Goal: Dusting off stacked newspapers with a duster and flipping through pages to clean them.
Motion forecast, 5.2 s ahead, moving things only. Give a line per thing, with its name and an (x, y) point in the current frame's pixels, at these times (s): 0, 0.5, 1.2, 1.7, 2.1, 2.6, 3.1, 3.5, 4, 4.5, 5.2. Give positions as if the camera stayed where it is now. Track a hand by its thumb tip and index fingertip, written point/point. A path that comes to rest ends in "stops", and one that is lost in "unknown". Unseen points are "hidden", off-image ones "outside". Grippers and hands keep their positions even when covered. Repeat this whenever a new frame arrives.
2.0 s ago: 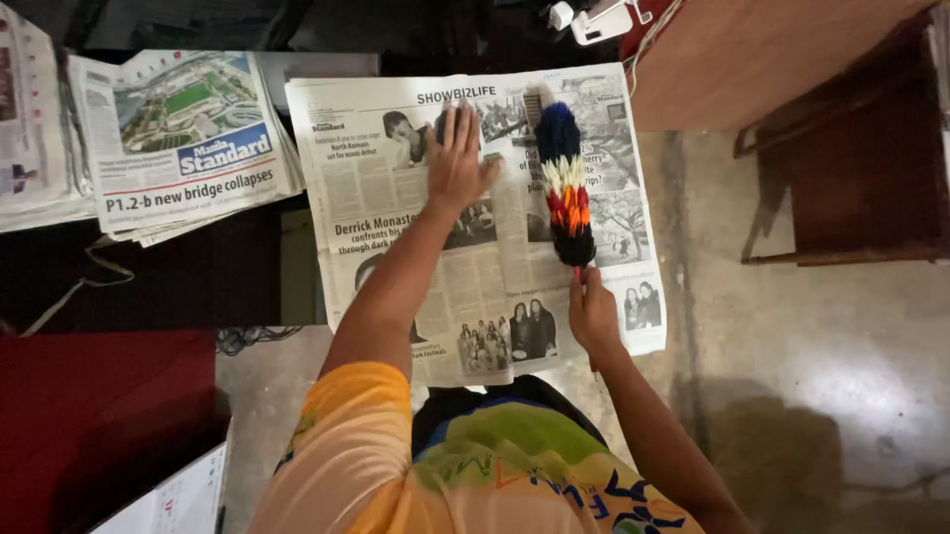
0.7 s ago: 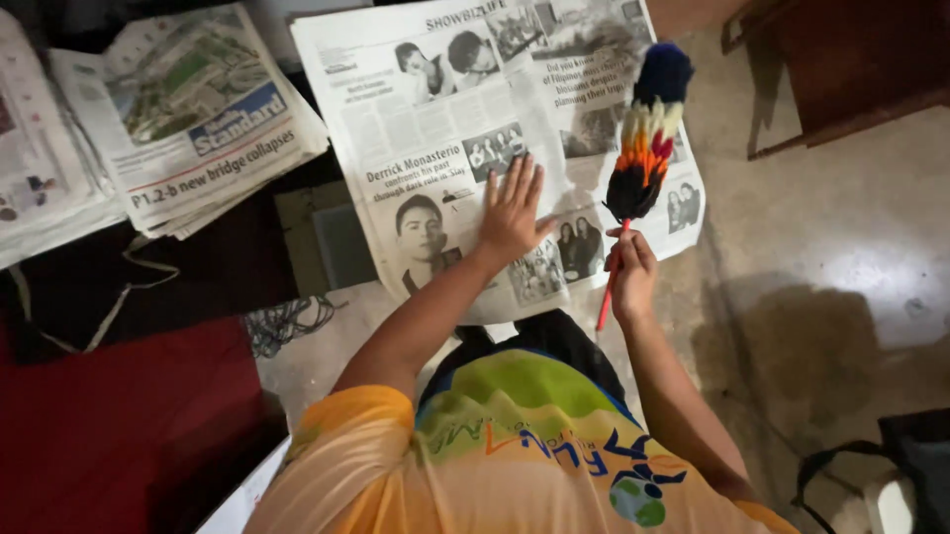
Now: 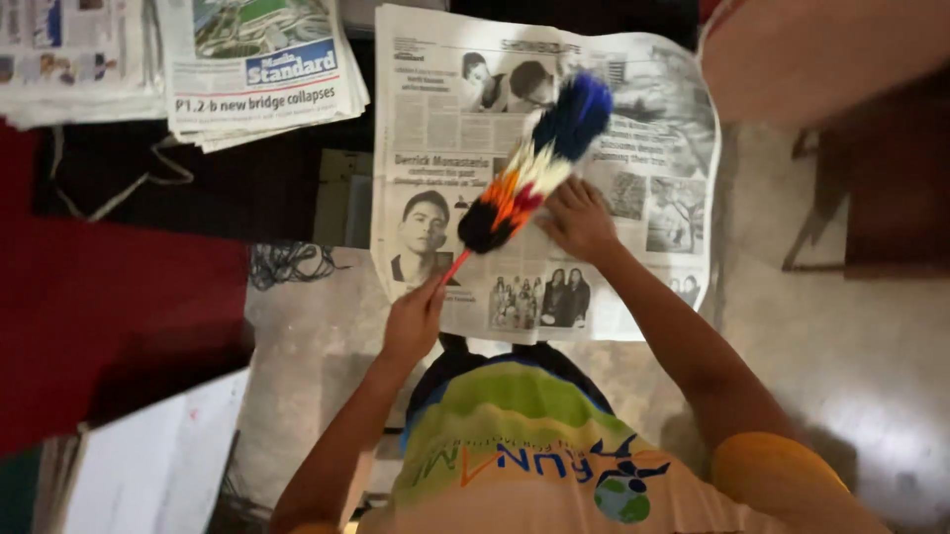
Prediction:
multicolored duster with red handle: (508, 200) (481, 293) (464, 232) (505, 223) (438, 184) (481, 122) (474, 92) (447, 135) (495, 132) (509, 134) (484, 185)
newspaper with 'classes suspended' headline: (542, 178) (546, 158) (549, 165) (551, 169) (547, 169) (550, 174) (552, 180) (551, 182) (550, 188) (561, 182) (551, 194)
left hand: (442, 288)/(443, 269) (435, 395)/(440, 357) (421, 338)/(421, 329) (455, 318)/(460, 284) (409, 303)/(406, 265) (429, 229)/(434, 188) (440, 195)/(439, 163) (427, 238)/(428, 236) (464, 233)/(462, 217) (492, 254)/(488, 222) (422, 269)/(405, 253)
right hand: (540, 221)/(546, 198) (549, 184)/(547, 150) (558, 191)/(566, 150) (548, 206)/(553, 175) (546, 207)/(547, 167) (547, 209)/(549, 166) (562, 191)/(560, 161) (603, 98)/(634, 59) (566, 119)/(573, 83) (500, 208)/(492, 205) (552, 196)/(541, 180)

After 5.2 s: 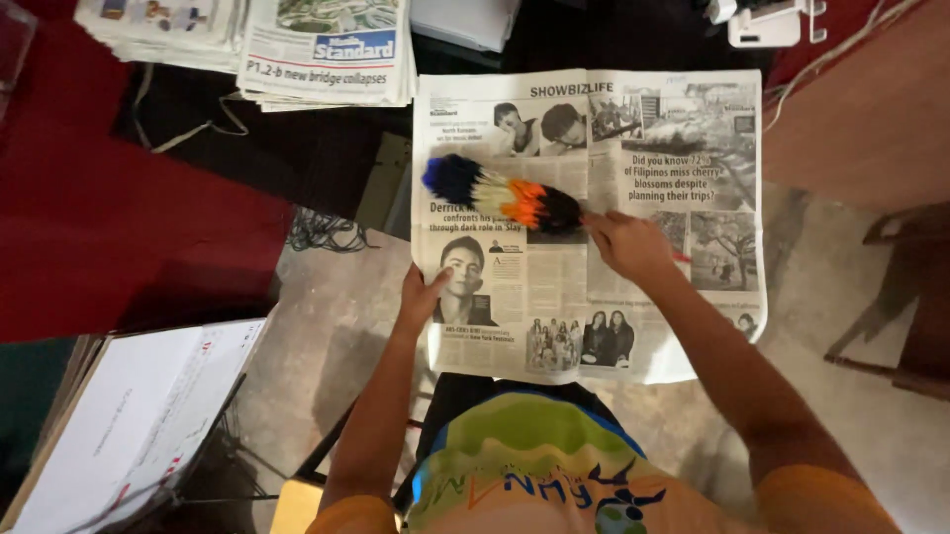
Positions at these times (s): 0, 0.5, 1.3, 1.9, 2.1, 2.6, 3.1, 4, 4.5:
multicolored duster with red handle: (527, 203) (496, 155) (672, 179) (590, 175) (574, 184) (593, 178) (627, 151) (601, 252) (632, 302)
newspaper with 'classes suspended' headline: (588, 227) (586, 233) (580, 235) (541, 217) (536, 209) (531, 203) (543, 204) (529, 187) (527, 178)
left hand: (450, 270)/(437, 251) (449, 276)/(431, 252) (489, 253)/(466, 220) (411, 231)/(371, 186) (404, 238)/(363, 202) (534, 211)/(528, 176) (555, 206)/(549, 169) (527, 170)/(521, 138) (529, 156)/(512, 126)
right hand: (589, 227)/(582, 210) (563, 171)/(555, 166) (678, 259)/(681, 236) (602, 252)/(599, 228) (605, 255)/(605, 222) (609, 248)/(609, 231) (633, 223)/(636, 200) (632, 331)/(629, 330) (652, 371)/(647, 361)

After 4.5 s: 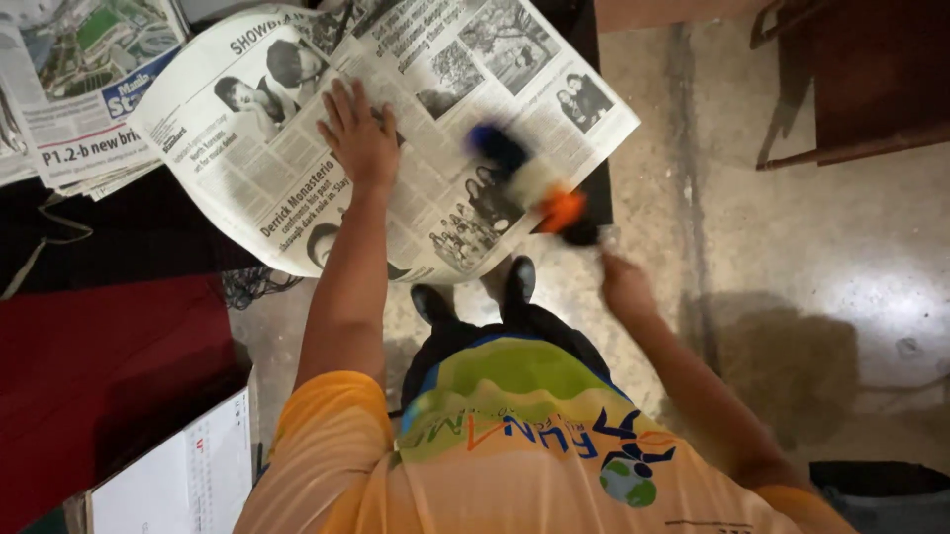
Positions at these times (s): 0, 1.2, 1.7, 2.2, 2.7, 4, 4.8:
multicolored duster with red handle: (560, 211) (496, 123) (526, 11) (602, 29) (647, 126) (474, 144) (558, 123)
newspaper with 'classes suspended' headline: (398, 131) (389, 138) (399, 142) (400, 144) (387, 150) (404, 161) (436, 155)
left hand: (388, 106)/(355, 80) (405, 145)/(384, 110) (409, 149)/(386, 112) (393, 144)/(366, 110) (271, 261)/(217, 258) (310, 177)/(332, 159) (364, 163)/(351, 151)
right hand: (603, 270)/(595, 262) (558, 174)/(543, 161) (550, 82)/(554, 83) (612, 115)/(621, 105) (605, 222)/(623, 221) (493, 227)/(491, 211) (525, 210)/(545, 203)

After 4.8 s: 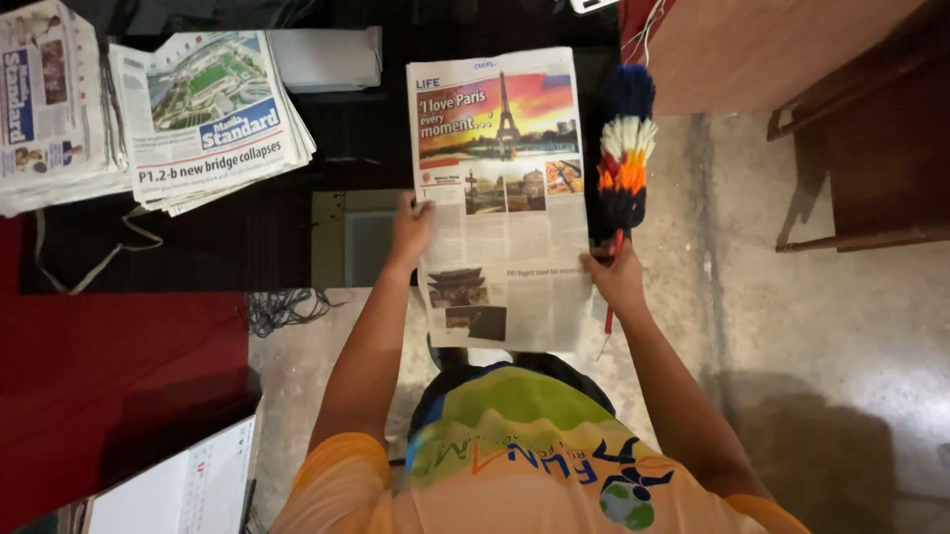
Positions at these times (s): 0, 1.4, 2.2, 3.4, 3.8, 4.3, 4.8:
multicolored duster with red handle: (622, 178) (642, 169) (519, 214) (487, 116) (497, 97) (512, 137) (537, 219)
newspaper with 'classes suspended' headline: (502, 200) (502, 165) (460, 147) (470, 150) (473, 153) (474, 193) (471, 199)
left hand: (432, 204)/(421, 192) (425, 236)/(409, 215) (435, 284)/(385, 262) (435, 285)/(441, 300) (432, 295)/(439, 314) (420, 332)/(426, 343) (416, 336)/(424, 345)
right hand: (585, 255)/(604, 250) (594, 243)/(616, 239) (568, 272)/(564, 259) (532, 165)/(528, 166) (536, 164)/(544, 166) (573, 174)/(565, 160) (609, 253)/(594, 231)

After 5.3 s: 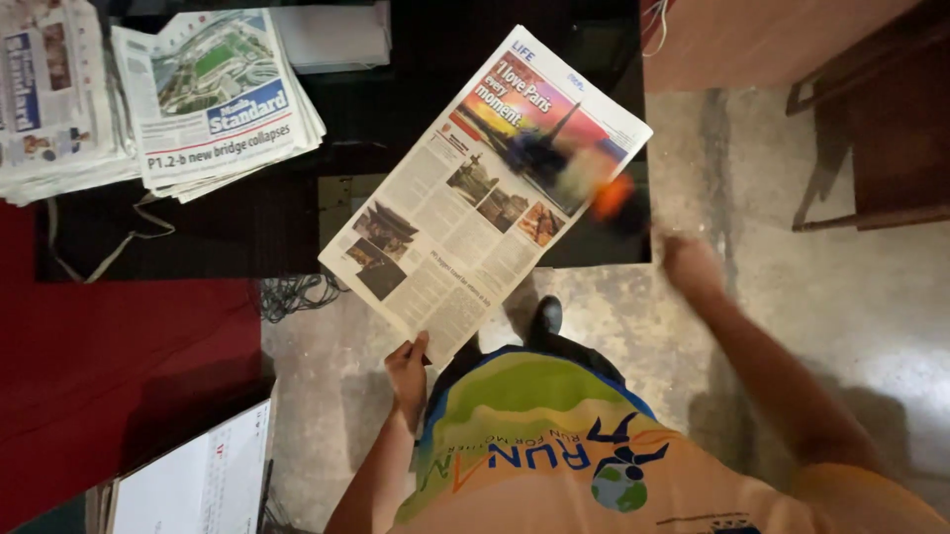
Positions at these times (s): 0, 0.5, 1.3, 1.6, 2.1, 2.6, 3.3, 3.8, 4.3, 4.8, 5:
multicolored duster with red handle: (610, 194) (483, 249) (653, 122) (462, 253) (419, 191) (444, 207) (439, 279) (380, 179) (553, 59) (693, 110) (583, 181)
newspaper with 'classes suspended' headline: (482, 196) (491, 144) (480, 145) (496, 136) (499, 132) (503, 134) (482, 158) (476, 158) (492, 165) (500, 177) (500, 178)
left hand: (423, 334)/(431, 344) (425, 282)/(428, 299) (425, 267)/(431, 271) (430, 271)/(434, 270) (432, 264)/(435, 276) (407, 261)/(430, 260) (374, 290)/(421, 265) (417, 282)/(426, 276) (422, 277)/(422, 272) stops
right hand: (667, 247)/(660, 239) (571, 283)/(539, 263) (678, 187)/(674, 165) (542, 274)/(522, 257) (512, 228)/(491, 203) (530, 248)/(508, 223) (523, 307)/(503, 292) (472, 212)/(450, 195) (594, 124)/(591, 111) (700, 174)/(700, 164) (648, 218)/(644, 211)

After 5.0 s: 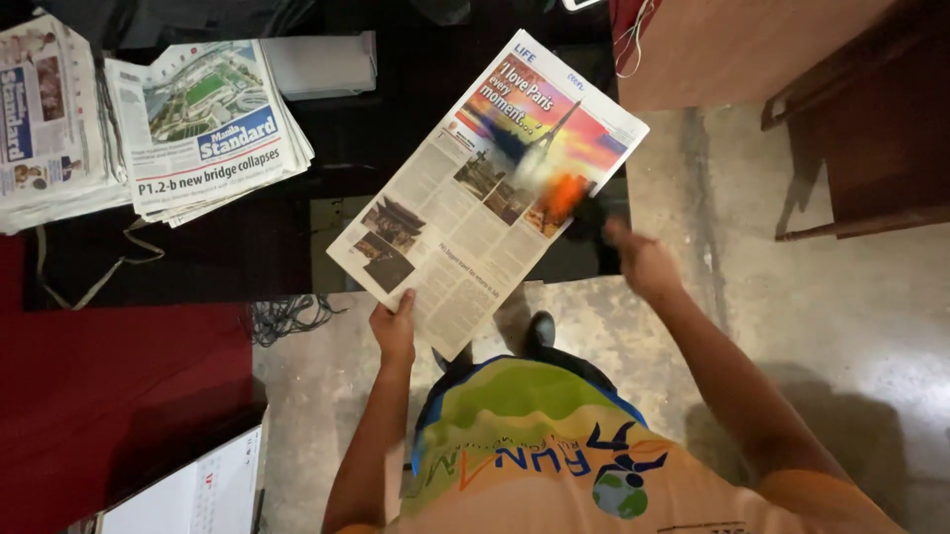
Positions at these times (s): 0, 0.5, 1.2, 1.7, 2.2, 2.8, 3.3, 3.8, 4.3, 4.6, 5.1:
multicolored duster with red handle: (566, 194) (688, 119) (621, 165) (551, 183) (562, 117) (534, 132) stops
newspaper with 'classes suspended' headline: (485, 193) (427, 219) (480, 255) (469, 263) (465, 235) (484, 199) (505, 179) (468, 181) (468, 198) (517, 205) (524, 191)
newspaper with 'bridge collapses' headline: (205, 128) (205, 128) (205, 128) (205, 128) (205, 128) (205, 128) (205, 128) (205, 128) (205, 128) (267, 156) (275, 124)
left hand: (410, 291)/(405, 285) (357, 287)/(347, 272) (557, 372)/(550, 363) (405, 284)/(381, 275) (407, 241)/(400, 209) (371, 215)/(329, 152) (409, 194)/(386, 128) (376, 259)/(386, 251) (324, 225)/(279, 172) (371, 222)/(356, 162) (351, 160)/(371, 123)
right hand: (632, 228)/(627, 222) (687, 193)/(678, 200) (607, 232)/(601, 225) (548, 274)/(579, 244) (587, 183)/(607, 152) (597, 187)/(604, 139) (623, 145)/(617, 140) (592, 238)/(577, 237) (539, 245)/(549, 204) (564, 259)/(623, 213) (567, 248)/(579, 237)

